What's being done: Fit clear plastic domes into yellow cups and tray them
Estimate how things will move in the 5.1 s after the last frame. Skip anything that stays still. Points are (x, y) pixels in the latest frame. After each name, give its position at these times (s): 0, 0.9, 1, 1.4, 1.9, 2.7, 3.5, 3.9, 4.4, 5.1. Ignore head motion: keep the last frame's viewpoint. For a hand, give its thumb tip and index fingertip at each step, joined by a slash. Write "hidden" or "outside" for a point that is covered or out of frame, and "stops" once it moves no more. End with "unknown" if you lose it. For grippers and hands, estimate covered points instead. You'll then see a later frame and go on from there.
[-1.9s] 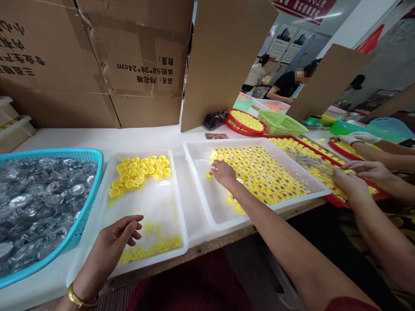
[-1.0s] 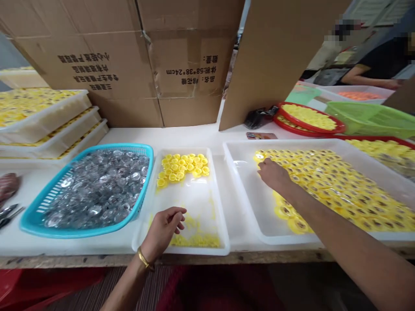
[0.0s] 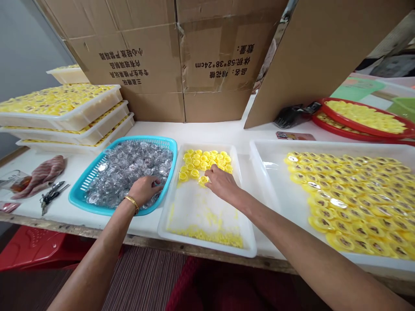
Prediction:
yellow plastic cup: (204, 181) (210, 199) (210, 198) (212, 195) (216, 192) (216, 189) (220, 187) (220, 187) (216, 189) (216, 188)
clear plastic dome: hidden (151, 180) (155, 180) (190, 187) (196, 189) hidden hidden hidden (213, 190) (216, 187)
left hand: (160, 186)/(161, 186) (153, 175)/(154, 173) (156, 176)/(158, 173) (188, 187)/(192, 181) (196, 188)/(199, 183) (204, 194)/(209, 180) (206, 197)/(206, 191) (205, 202)/(213, 192) (214, 190)/(210, 185) (217, 187)/(210, 187)
right hand: (208, 183)/(206, 178) (209, 202)/(210, 197) (209, 201)/(209, 196) (209, 197)/(210, 192) (211, 197)/(210, 187) (221, 184)/(212, 181) (225, 184)/(220, 179) (224, 185)/(221, 180) (221, 191)/(218, 183) (216, 192)/(214, 183)

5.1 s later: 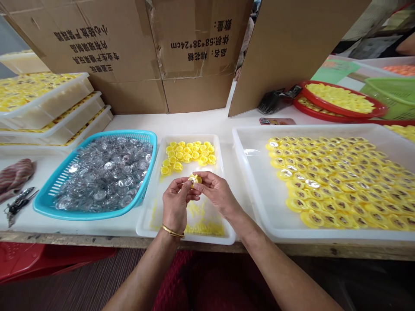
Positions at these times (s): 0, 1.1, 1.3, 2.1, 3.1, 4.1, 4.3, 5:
yellow plastic cup: (195, 180) (193, 180) (194, 180) (199, 181) (203, 189) (279, 194) (280, 193) (283, 189)
clear plastic dome: (194, 179) (193, 179) (193, 179) (199, 179) (203, 187) (279, 192) (280, 191) (284, 187)
left hand: (194, 180)/(189, 180) (193, 185)/(193, 188) (196, 184)/(192, 185) (197, 182)/(200, 176) (204, 189)/(206, 193) (195, 197)/(196, 195) (196, 198)/(196, 197) (126, 188)/(130, 183)
right hand: (194, 184)/(193, 175) (193, 186)/(192, 180) (195, 185)/(194, 180) (204, 177)/(198, 174) (207, 187)/(201, 183) (279, 190)/(275, 188) (278, 191)/(271, 186) (185, 172)/(183, 165)

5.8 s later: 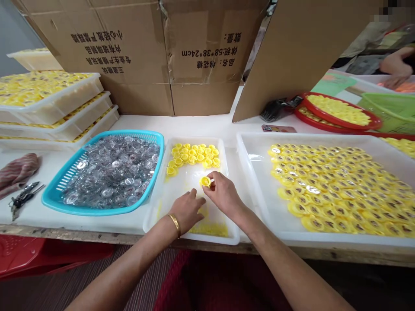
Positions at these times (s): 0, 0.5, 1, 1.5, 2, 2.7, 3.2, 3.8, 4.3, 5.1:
yellow plastic cup: (206, 181) (204, 184) (195, 191) (196, 191) (194, 187) (193, 188) (194, 189) (194, 190) stops
left hand: (202, 216)/(205, 205) (192, 209)/(196, 211) (195, 189)/(200, 189) (194, 188)/(201, 188) (197, 197)/(198, 185) (200, 194)/(197, 184) (200, 195)/(197, 183) (194, 188)/(195, 187) (169, 177)/(173, 177) (135, 178)/(138, 172)
right hand: (207, 185)/(207, 181) (203, 189)/(204, 183) (195, 196)/(195, 191) (195, 195)/(194, 189) (193, 191)/(193, 186) (204, 186)/(198, 181) (203, 187)/(198, 186) (195, 196)/(191, 184) (195, 192)/(194, 184) (193, 196)/(193, 191)

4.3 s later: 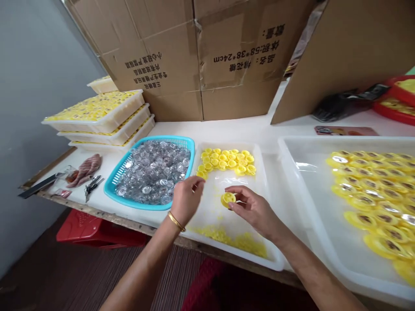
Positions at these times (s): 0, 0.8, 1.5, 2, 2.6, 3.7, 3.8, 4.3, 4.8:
clear plastic dome: hidden (166, 175) (222, 194) (224, 197) (224, 197) (229, 196) (229, 197) (230, 194) (231, 194)
left hand: (200, 182)/(204, 182) (169, 180)/(171, 174) (225, 194)/(222, 186) (225, 195)/(223, 193) (225, 200)/(225, 194) (229, 193)/(225, 191) (231, 193)/(225, 192) (231, 194)/(227, 191) (230, 196)/(229, 195)
right hand: (228, 201)/(225, 192) (225, 204)/(224, 198) (230, 198)/(228, 190) (232, 196)/(227, 188) (232, 197)/(226, 187) (232, 192)/(225, 194) (232, 192)/(225, 195) (227, 198)/(221, 192) (229, 200)/(220, 192)

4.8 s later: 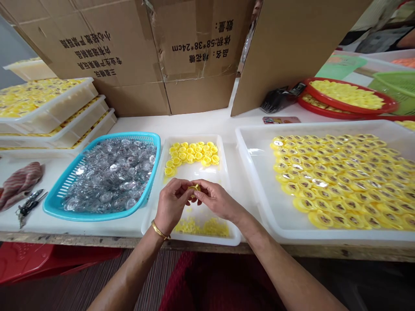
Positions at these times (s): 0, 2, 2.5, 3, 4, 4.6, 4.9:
yellow plastic cup: (195, 187) (199, 186) (201, 183) (200, 186) (291, 211) (290, 217) (300, 217)
clear plastic dome: (195, 186) hidden hidden hidden (293, 209) (293, 216) hidden
left hand: (194, 188)/(193, 187) (205, 192)/(198, 189) unknown
right hand: (193, 192)/(185, 186) (203, 179)/(194, 178) (201, 173)/(196, 173) (201, 177)/(193, 180) (287, 207)/(285, 210) (293, 213)/(290, 215) (308, 212)/(305, 218)

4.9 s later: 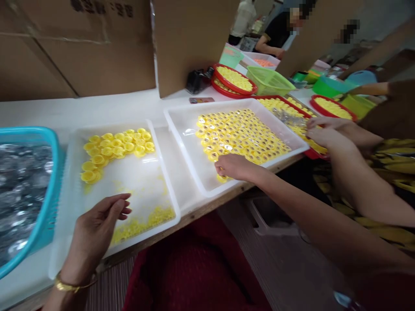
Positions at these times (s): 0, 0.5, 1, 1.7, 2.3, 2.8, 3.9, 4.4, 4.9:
yellow plastic cup: hidden (74, 179) (86, 183) (98, 192) (132, 185) (138, 178) (124, 196) stops
left hand: (128, 199)/(130, 195) (17, 198)/(36, 187) (22, 212)/(36, 200) (15, 215)/(16, 221) (30, 215)/(38, 210) (158, 216)/(162, 217) (124, 186)/(130, 185) (123, 187)/(131, 186) (62, 189)/(75, 184)
right hand: (225, 172)/(225, 177) (119, 177)/(118, 177) (98, 183)/(98, 178) (107, 193)/(105, 186) (137, 187)/(139, 175) (140, 183)/(139, 171) (123, 200)/(128, 189) (122, 200)/(127, 189) (125, 196)/(127, 186)

